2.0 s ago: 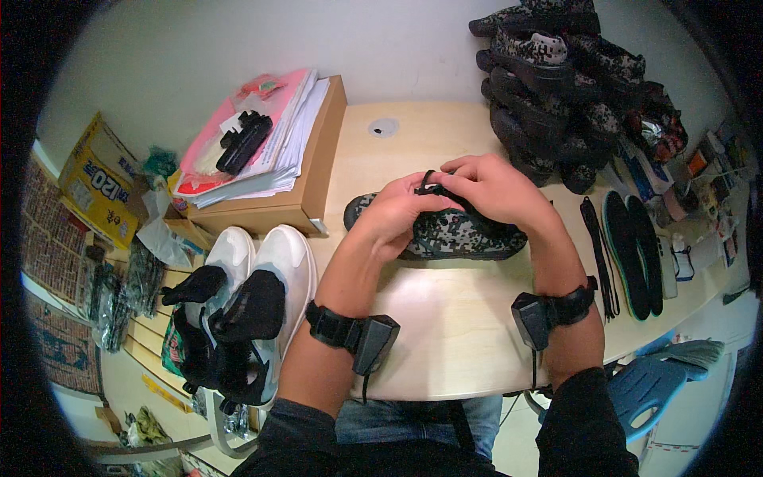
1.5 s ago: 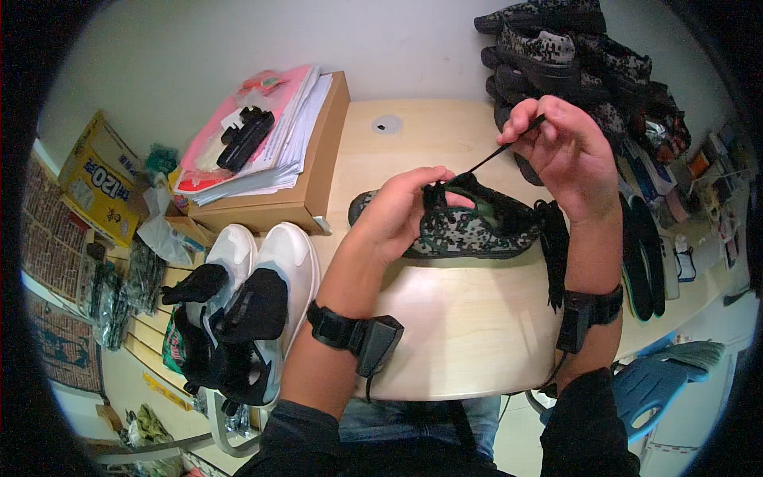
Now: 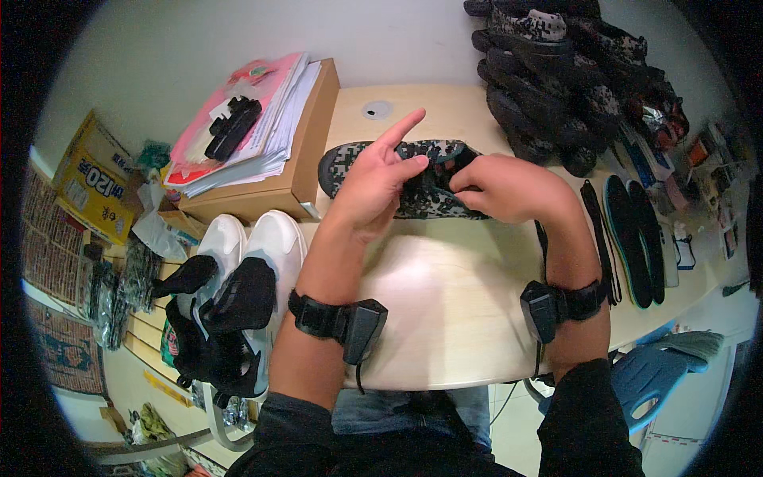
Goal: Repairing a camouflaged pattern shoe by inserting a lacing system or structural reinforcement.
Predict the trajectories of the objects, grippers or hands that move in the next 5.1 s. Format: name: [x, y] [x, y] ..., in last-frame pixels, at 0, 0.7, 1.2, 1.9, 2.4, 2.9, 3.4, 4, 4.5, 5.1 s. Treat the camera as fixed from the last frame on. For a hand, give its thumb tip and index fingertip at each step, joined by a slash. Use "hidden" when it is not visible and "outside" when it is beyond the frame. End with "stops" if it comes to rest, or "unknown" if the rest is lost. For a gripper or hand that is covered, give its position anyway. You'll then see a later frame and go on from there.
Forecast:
camouflage sneaker: [417, 185] [426, 197] [433, 199] [418, 184] [417, 188] [422, 186] [422, 186] [415, 178] [418, 180] [428, 192]
black shoelace: [427, 179] [420, 181] [440, 164] [439, 209] [431, 197] [432, 190] [433, 163] [425, 167] [411, 180] [426, 166]
left hand: [432, 160]/[419, 118] [388, 121]/[433, 139] [391, 126]/[435, 147] [405, 143]/[429, 133] [399, 139]/[426, 136] [405, 154]/[428, 138] [429, 168]/[426, 125] [416, 130]/[426, 131] [401, 124]/[427, 133] [423, 128]/[449, 143]
right hand: [463, 202]/[467, 204] [462, 147]/[473, 158] [485, 127]/[493, 144] [470, 264]/[476, 265] [461, 177]/[463, 172] [486, 124]/[500, 128] [438, 146]/[438, 153] [436, 209]/[433, 220] [420, 247]/[422, 242] [463, 195]/[462, 182]

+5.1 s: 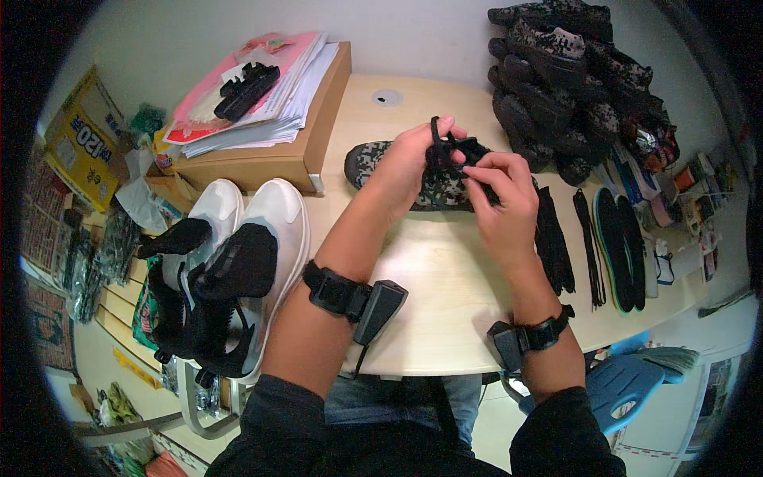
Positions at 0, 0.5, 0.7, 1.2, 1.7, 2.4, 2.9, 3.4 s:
camouflage sneaker: [436, 178] [443, 183] [441, 184] [445, 183] [444, 184] [453, 189] stops
black shoelace: [439, 153] [445, 160] [440, 156] [438, 156] [440, 157] [477, 168] [456, 178] [459, 179]
left hand: [441, 115]/[461, 134] [452, 125]/[468, 142] [446, 124]/[463, 139] [445, 124]/[464, 138] [440, 127]/[457, 140] [447, 152]/[468, 137] [450, 150]/[468, 139] [458, 159]/[475, 147]
right hand: [470, 184]/[472, 171] [476, 183]/[481, 173] [473, 182]/[479, 173] [471, 184]/[477, 174] [481, 163]/[466, 163] [589, 148]/[588, 139] [497, 188]/[494, 175] [503, 183]/[506, 180]

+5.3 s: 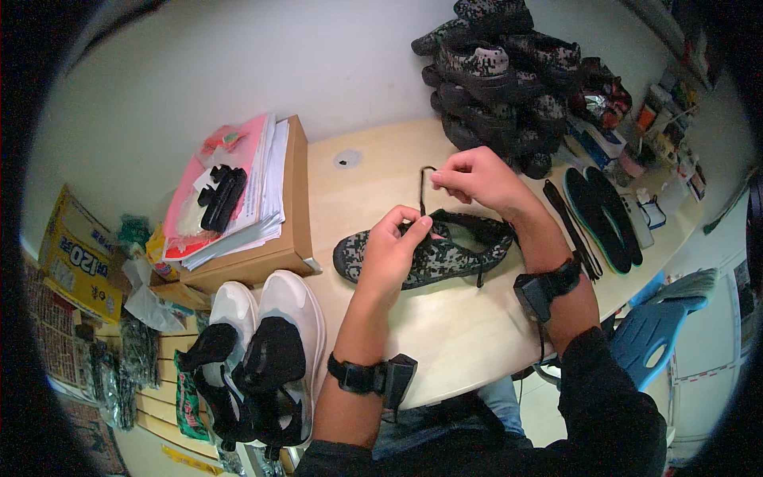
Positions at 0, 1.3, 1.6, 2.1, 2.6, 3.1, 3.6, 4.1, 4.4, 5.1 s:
camouflage sneaker: [427, 252] [430, 252] [428, 252] [432, 247] [427, 243] [425, 244] [425, 243] [422, 239] [430, 229] [427, 228]
black shoelace: [422, 205] [413, 210] [416, 214] [444, 200] [420, 217] [416, 220] [420, 214] [425, 221] [420, 209] [413, 202]
left hand: [429, 218]/[429, 220] [430, 226]/[416, 203] [432, 233]/[421, 206] [403, 210]/[411, 193] [387, 201]/[414, 199] [383, 198]/[419, 197] [378, 197]/[398, 198] [431, 243]/[385, 186] [409, 229]/[385, 181] [409, 232]/[394, 197]
right hand: [442, 180]/[446, 187] [433, 208]/[434, 207] [443, 225]/[449, 227] [497, 154]/[499, 170] [448, 196]/[454, 197] [442, 222]/[449, 224] [445, 188]/[459, 195] [442, 209]/[457, 226] [439, 214]/[455, 227] [438, 230]/[439, 229]

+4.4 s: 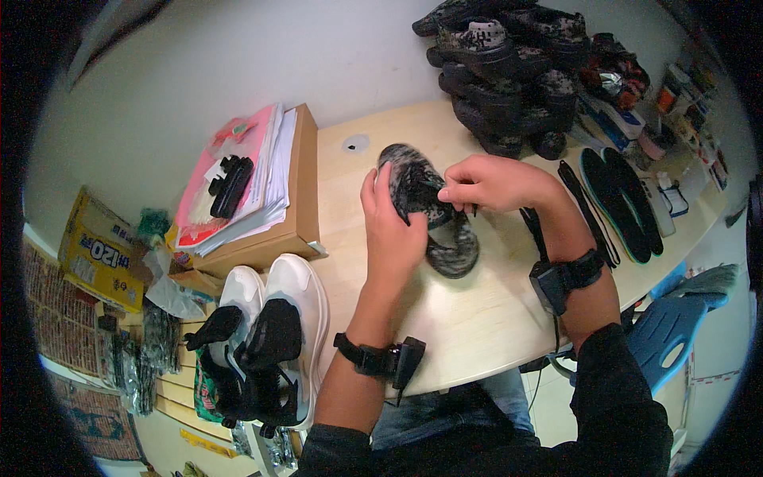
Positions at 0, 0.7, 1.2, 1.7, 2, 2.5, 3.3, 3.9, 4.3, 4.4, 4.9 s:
black shoelace: [422, 191] [419, 185] [409, 194] [412, 183] [421, 180] [420, 187] [406, 188] [404, 183] [419, 170] [416, 171] [412, 185]
left hand: [414, 212]/[387, 164] [414, 215]/[399, 180] [406, 202]/[397, 176] [403, 195]/[397, 175] [420, 194]/[419, 180] [413, 195]/[414, 193] [382, 184]/[402, 199] [367, 179]/[382, 192] [369, 195]/[356, 190] [379, 193]/[363, 177] [403, 204]/[398, 196]
right hand: [441, 196]/[459, 209] [445, 213]/[446, 212] [425, 194]/[430, 184] [429, 185]/[430, 181] [431, 184]/[432, 185] [432, 172]/[441, 181] [413, 193]/[415, 180] [426, 171]/[440, 171] [446, 136]/[442, 149] [439, 138]/[435, 147] [413, 177]/[424, 162]

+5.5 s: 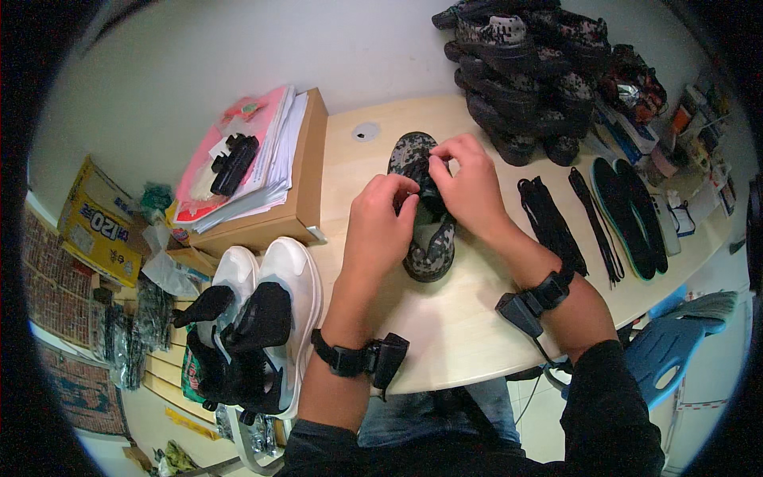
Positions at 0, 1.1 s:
right hand: [433, 162]/[438, 159] [452, 180]/[455, 183]

